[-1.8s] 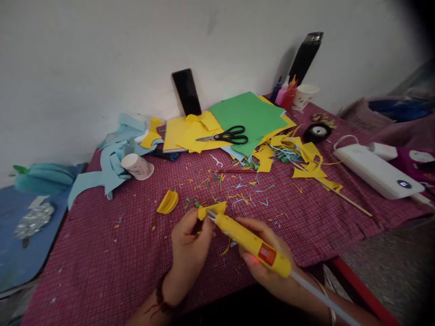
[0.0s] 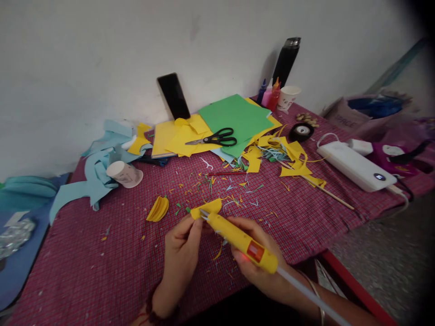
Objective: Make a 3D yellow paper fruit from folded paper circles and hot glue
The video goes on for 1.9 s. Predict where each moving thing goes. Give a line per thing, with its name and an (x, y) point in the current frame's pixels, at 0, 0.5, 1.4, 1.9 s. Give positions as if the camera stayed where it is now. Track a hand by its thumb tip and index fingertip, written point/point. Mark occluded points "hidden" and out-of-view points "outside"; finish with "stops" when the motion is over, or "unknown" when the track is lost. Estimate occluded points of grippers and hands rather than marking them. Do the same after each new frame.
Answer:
yellow hot glue gun: (245, 244) (280, 227) (285, 227) (264, 244)
dark red pencil: (226, 173) (226, 173) (204, 183) (187, 191)
folded yellow paper circle: (206, 209) (218, 216) (216, 212) (216, 212)
left hand: (202, 220)/(208, 217) (216, 221)/(213, 227) (226, 168)/(231, 170) (196, 198)/(199, 199)
right hand: (235, 255)/(230, 222) (268, 235)/(267, 212) (275, 235)/(274, 226) (257, 250)/(248, 233)

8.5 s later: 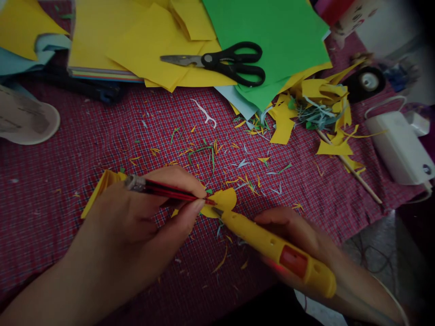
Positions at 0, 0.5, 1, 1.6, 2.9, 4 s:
yellow hot glue gun: hidden hidden (324, 192) (307, 185) stops
dark red pencil: (171, 192) (170, 188) (169, 183) (58, 192) hidden (123, 242)
folded yellow paper circle: (175, 213) (175, 213) (175, 213) (175, 213) (220, 249) (232, 255)

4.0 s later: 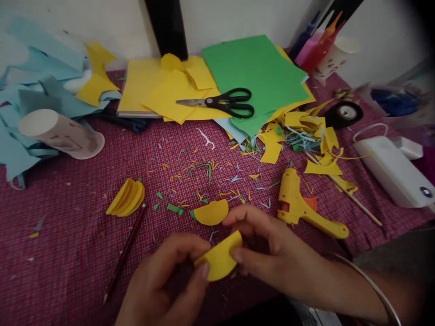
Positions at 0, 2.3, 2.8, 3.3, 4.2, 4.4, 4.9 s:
folded yellow paper circle: (220, 257) hidden hidden (168, 270) (208, 265) (206, 263) (211, 252)
right hand: (233, 253)/(230, 235) (236, 268)/(215, 262) (235, 241)/(222, 232) (242, 249)/(226, 236) (220, 279)/(226, 267) (221, 281)/(225, 265) (233, 257)/(243, 251)

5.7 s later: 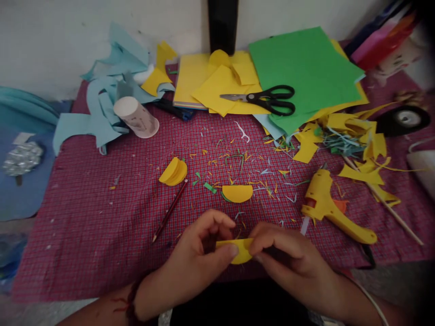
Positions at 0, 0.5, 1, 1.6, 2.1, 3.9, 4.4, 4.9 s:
folded yellow paper circle: (237, 251) (252, 218) (241, 194) (238, 193) stops
left hand: (238, 246)/(234, 238) (228, 233)/(234, 231) (216, 222)/(229, 221) (218, 211)/(226, 212) (222, 209)/(226, 195) (222, 207)/(226, 193) unknown
right hand: (257, 252)/(254, 260) (271, 215)/(271, 220) (259, 189)/(256, 190) (254, 188)/(250, 188) (254, 188)/(250, 188) (256, 192)/(248, 193) (254, 192)/(247, 193) (268, 190)/(257, 185)

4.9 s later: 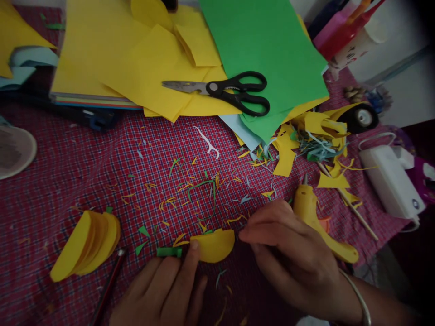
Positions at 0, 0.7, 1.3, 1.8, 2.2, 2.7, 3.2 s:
yellow hot glue gun: (311, 216) (311, 216) (311, 216) (311, 216) (319, 222) (432, 307) outside
dark red pencil: (107, 292) (107, 292) (107, 292) (107, 292) (107, 292) (95, 314) (166, 279)
left hand: (198, 275)/(198, 246) outside/(199, 300) (97, 263)/(91, 228) outside/(36, 319) outside outside outside/(150, 294)
right hand: (256, 243)/(243, 245) (225, 262)/(212, 263) outside (329, 256)/(328, 228) (329, 242)/(329, 210) outside/(354, 278) outside/(311, 302)

